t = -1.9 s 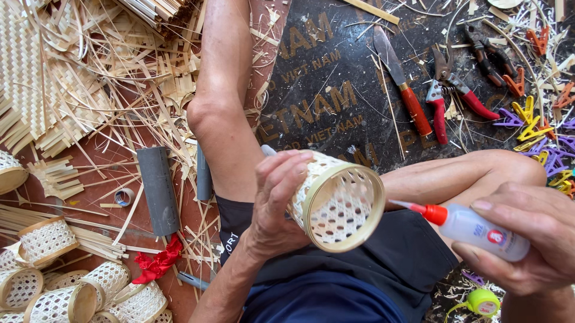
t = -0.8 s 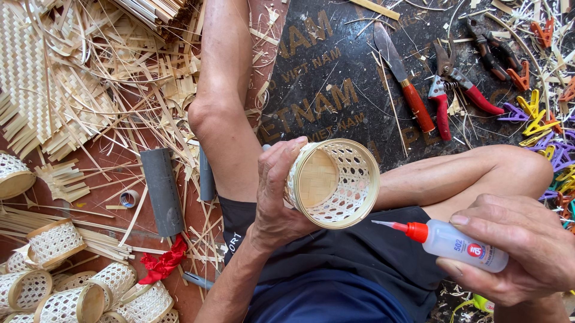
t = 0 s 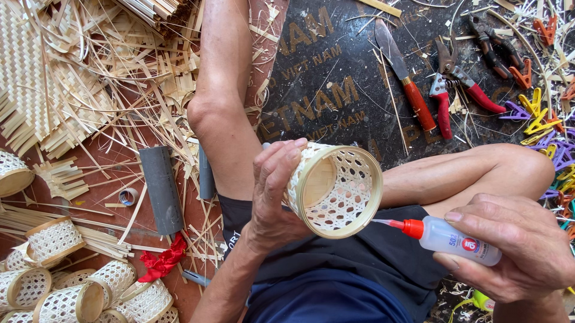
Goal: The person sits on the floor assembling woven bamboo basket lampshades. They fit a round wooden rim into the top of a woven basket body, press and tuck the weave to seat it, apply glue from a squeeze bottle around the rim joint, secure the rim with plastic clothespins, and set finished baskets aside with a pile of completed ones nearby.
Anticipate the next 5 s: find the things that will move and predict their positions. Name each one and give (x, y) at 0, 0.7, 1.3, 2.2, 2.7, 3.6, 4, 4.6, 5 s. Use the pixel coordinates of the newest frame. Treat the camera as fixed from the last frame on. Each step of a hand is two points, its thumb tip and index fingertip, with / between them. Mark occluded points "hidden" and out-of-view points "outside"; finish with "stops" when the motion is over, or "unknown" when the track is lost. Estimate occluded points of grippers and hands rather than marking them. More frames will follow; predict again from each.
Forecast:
woven bamboo basket: (332, 189) (338, 186) (336, 180) (340, 178) (348, 181) (356, 186) (352, 204) (360, 220) (359, 237)
glue bottle with red cap: (451, 240) (460, 240) (460, 243) (439, 239) (443, 238) (437, 231) (475, 227) (487, 189) (448, 216)
left hand: (338, 197)/(296, 151) (332, 188)/(314, 163) (335, 184)/(306, 156) (347, 205)/(307, 137) (353, 232)/(322, 144) (359, 233)/(334, 149) (350, 233)/(325, 156) (352, 238)/(339, 188) (341, 254)/(357, 258)
right hand: (438, 248)/(462, 212) (442, 248)/(466, 207) (438, 249)/(461, 210) (424, 253)/(442, 212) (429, 250)/(448, 206) (427, 245)/(430, 200) (450, 243)/(467, 184) (486, 207)/(488, 176) (439, 227)/(443, 185)

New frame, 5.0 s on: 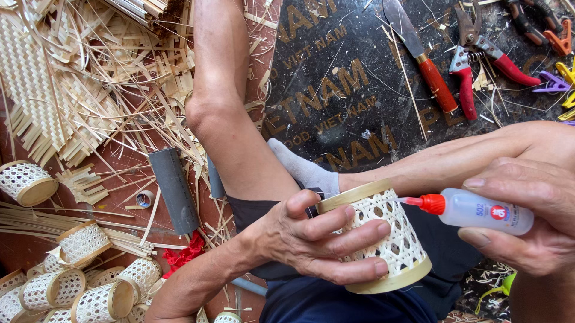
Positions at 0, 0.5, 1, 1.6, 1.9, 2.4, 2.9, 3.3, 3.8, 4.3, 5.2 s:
woven bamboo basket: (376, 237) (381, 242) (384, 243) (354, 220) (343, 209) (326, 154) (334, 158) (333, 139) (369, 116) (362, 114) (352, 211)
glue bottle with red cap: (478, 212) (470, 217) (465, 227) (495, 210) (488, 211) (457, 226) (449, 230) (461, 229) (415, 204) (410, 204) (476, 213)
left hand: (357, 254)/(374, 261) (360, 261)/(379, 272) (359, 262)/(373, 272) (355, 240)/(327, 172) (348, 236)/(305, 153) (326, 212)/(308, 126) (334, 226)/(308, 125) (348, 200)/(294, 105) (388, 172)/(324, 75) (385, 163)/(328, 75) (333, 224)/(292, 221)
right hand: (467, 224)/(471, 176) (450, 229)/(468, 183) (446, 240)/(460, 193) (463, 230)/(457, 176) (457, 223)/(431, 180) (442, 237)/(456, 195) (432, 241)/(439, 198) (436, 234)/(450, 192) (402, 206)/(417, 178) (405, 204)/(414, 180) (459, 216)/(488, 175)

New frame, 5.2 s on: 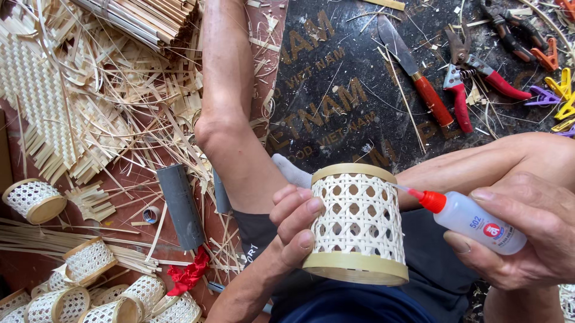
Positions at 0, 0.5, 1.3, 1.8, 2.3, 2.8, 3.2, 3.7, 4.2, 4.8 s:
woven bamboo basket: (355, 223) (348, 226) (304, 141) (358, 163) (358, 166) (342, 161) (336, 165) (325, 161) (330, 159) (344, 166)
glue bottle with red cap: (474, 223) (458, 219) (453, 209) (427, 201) (412, 203) (434, 218) (430, 219) (434, 185) (407, 188) (408, 176)
left hand: (337, 236)/(298, 233) (334, 244)/(297, 237) (264, 172)/(300, 130) (301, 167)/(373, 153) (304, 172)/(373, 157) (292, 190)/(332, 152) (295, 200)/(325, 148) (287, 183)/(334, 147) (288, 177)/(336, 148) (295, 173)/(352, 149)
right hand: (459, 226)/(483, 186) (438, 223)/(467, 190) (434, 218)/(460, 184) (402, 206)/(425, 174) (393, 210)/(408, 178) (417, 228)/(424, 194) (414, 223)/(421, 193) (415, 182)/(438, 153) (398, 187)/(415, 167) (392, 175)/(420, 156)

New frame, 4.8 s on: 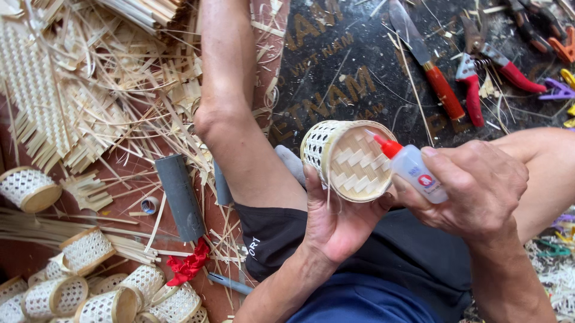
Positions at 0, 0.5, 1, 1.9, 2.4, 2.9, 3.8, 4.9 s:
woven bamboo basket: (349, 159) (124, 260) (107, 281) hidden hidden hidden hidden hidden
glue bottle with red cap: (417, 172) (419, 105) (420, 64) (557, 3) outside outside stops
left hand: (302, 168)/(361, 143) (105, 275)/(84, 279) outside outside (343, 92)/(342, 73) (308, 129)/(304, 126) (326, 117)/(325, 109) (329, 110)/(328, 105)

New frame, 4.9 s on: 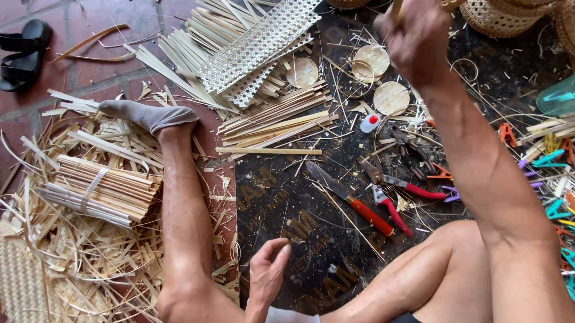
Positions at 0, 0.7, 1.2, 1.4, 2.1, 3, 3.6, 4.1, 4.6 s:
bamboo rim ring: (396, 11) (304, 277) (296, 285) (324, 319) (308, 269) (315, 278) (330, 283) (321, 280) (314, 243)
yellow clothespin: hidden (329, 280) (331, 309) (355, 277) (356, 273) (414, 256) (411, 304) (513, 288) hidden
purple clothespin: hidden (286, 271) (268, 306) (307, 315) (327, 280) (393, 259) (404, 293) (470, 278) hidden
left hand: (286, 248)/(286, 242) (313, 317)/(319, 313) outside outside (321, 305)/(322, 296) (313, 315)/(324, 316) (322, 317)/(336, 314) (317, 303)/(328, 306) (306, 260)/(311, 273)
right hand: (382, 6)/(381, 12) (347, 297)/(323, 272) (343, 318)/(324, 297) (347, 289)/(343, 271) (341, 277)/(336, 255) (412, 252)/(392, 250) (424, 281)/(393, 283) (497, 286)/(480, 270) (523, 175)/(540, 170)

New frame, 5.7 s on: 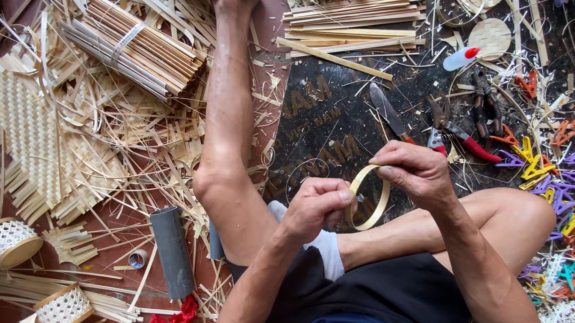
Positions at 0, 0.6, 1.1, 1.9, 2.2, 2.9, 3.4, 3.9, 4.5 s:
bamboo rim ring: (368, 197) (364, 190) (434, 132) outside outside outside hidden hidden hidden
white woven lattice strip: outside outside outside outside outside (275, 152) (261, 204) (259, 201) (260, 206)
left hand: (349, 194)/(351, 209) (337, 181)/(348, 186) (320, 173)/(328, 167) (329, 171)/(335, 170) (327, 170)/(333, 169) (264, 165)/(273, 137) (242, 184)/(244, 161) (232, 198)/(235, 190) (233, 227)/(240, 212)
right hand: (381, 172)/(376, 163) (372, 163)/(371, 156) (458, 124)/(463, 119) outside outside (353, 192)/(353, 172) (313, 270)/(302, 259) (271, 191)/(268, 185) (283, 187)/(275, 187)

